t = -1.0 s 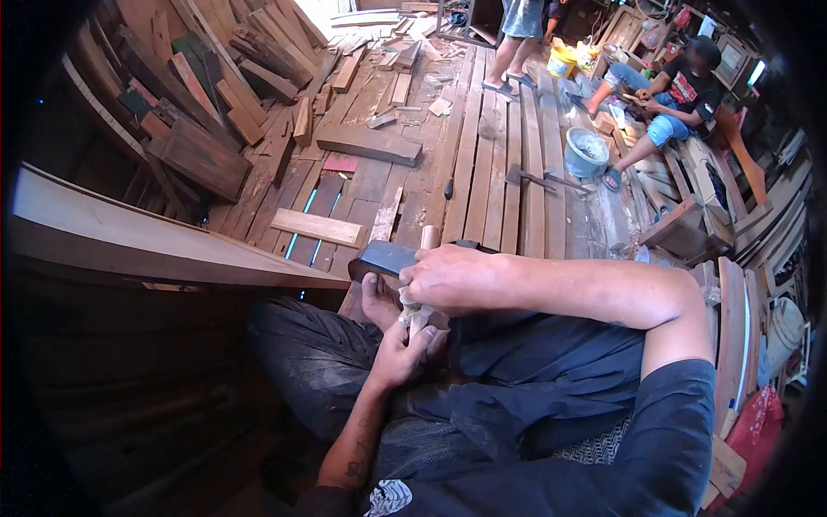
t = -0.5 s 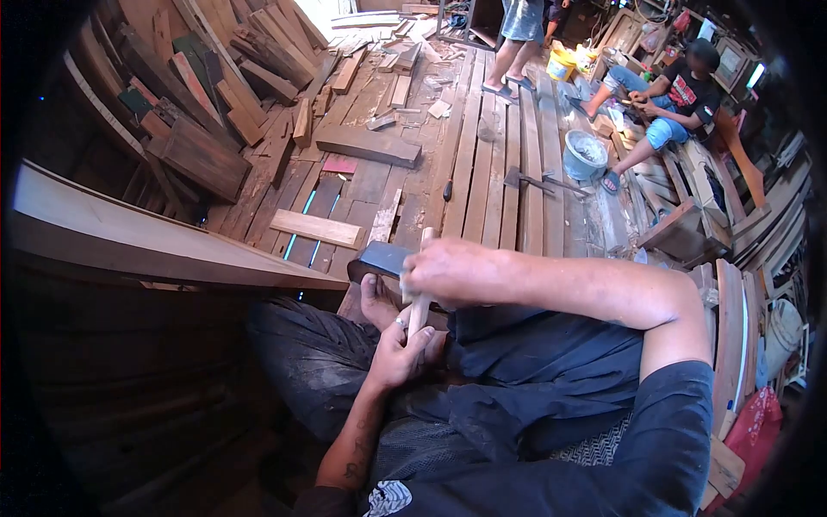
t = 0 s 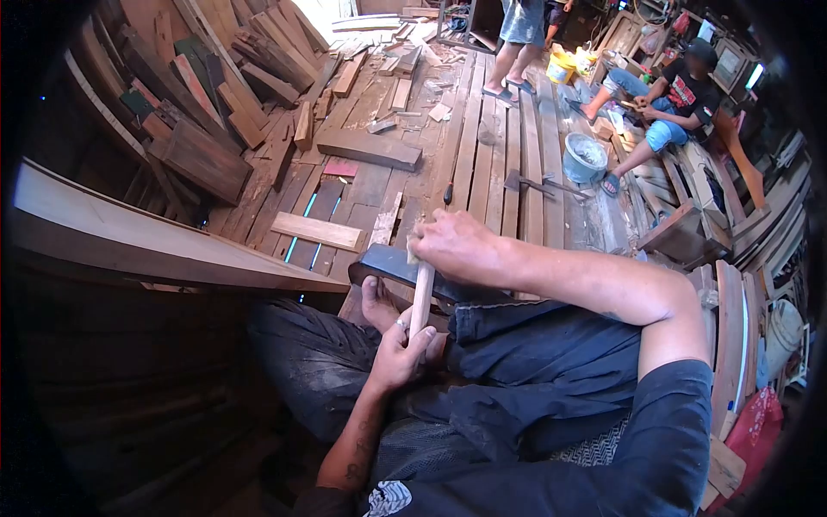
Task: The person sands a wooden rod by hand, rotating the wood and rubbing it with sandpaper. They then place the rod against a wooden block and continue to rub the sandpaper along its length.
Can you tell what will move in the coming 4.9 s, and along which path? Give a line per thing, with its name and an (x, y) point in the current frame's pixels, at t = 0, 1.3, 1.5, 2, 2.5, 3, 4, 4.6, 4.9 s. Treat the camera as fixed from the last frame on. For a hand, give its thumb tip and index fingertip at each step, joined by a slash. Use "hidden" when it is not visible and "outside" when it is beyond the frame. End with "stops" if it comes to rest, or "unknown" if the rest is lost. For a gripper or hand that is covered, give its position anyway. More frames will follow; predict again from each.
small piece of sandpaper: (415, 244) (409, 307) (406, 259) (412, 283) (413, 300) (407, 303) (409, 302) (404, 310) (412, 264)
left hand: (430, 330)/(427, 307) (431, 327)/(433, 327) (429, 324)/(432, 321) (431, 323)/(434, 321) (432, 323)/(435, 320) (426, 325)/(430, 325) (420, 324)/(427, 323) (418, 326)/(423, 326) (420, 323)/(426, 317)
right hand: (434, 255)/(427, 250) (431, 302)/(427, 296) (427, 267)/(425, 262) (433, 281)/(432, 277) (433, 286)/(430, 284) (422, 294)/(416, 288) (429, 295)/(425, 291) (424, 303)/(419, 298) (430, 276)/(428, 271)

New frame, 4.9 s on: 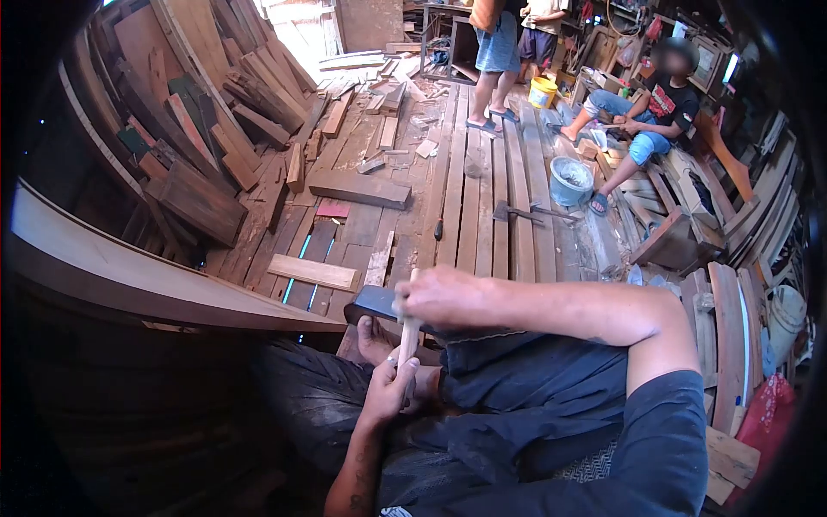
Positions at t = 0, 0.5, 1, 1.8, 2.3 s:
small piece of sandpaper: (402, 304) (397, 294) (402, 286) (393, 289) (396, 281)
right hand: (420, 314)/(418, 309) (413, 302)/(407, 294) (418, 300)/(413, 296) (413, 296)/(404, 289) (408, 291)/(408, 285)

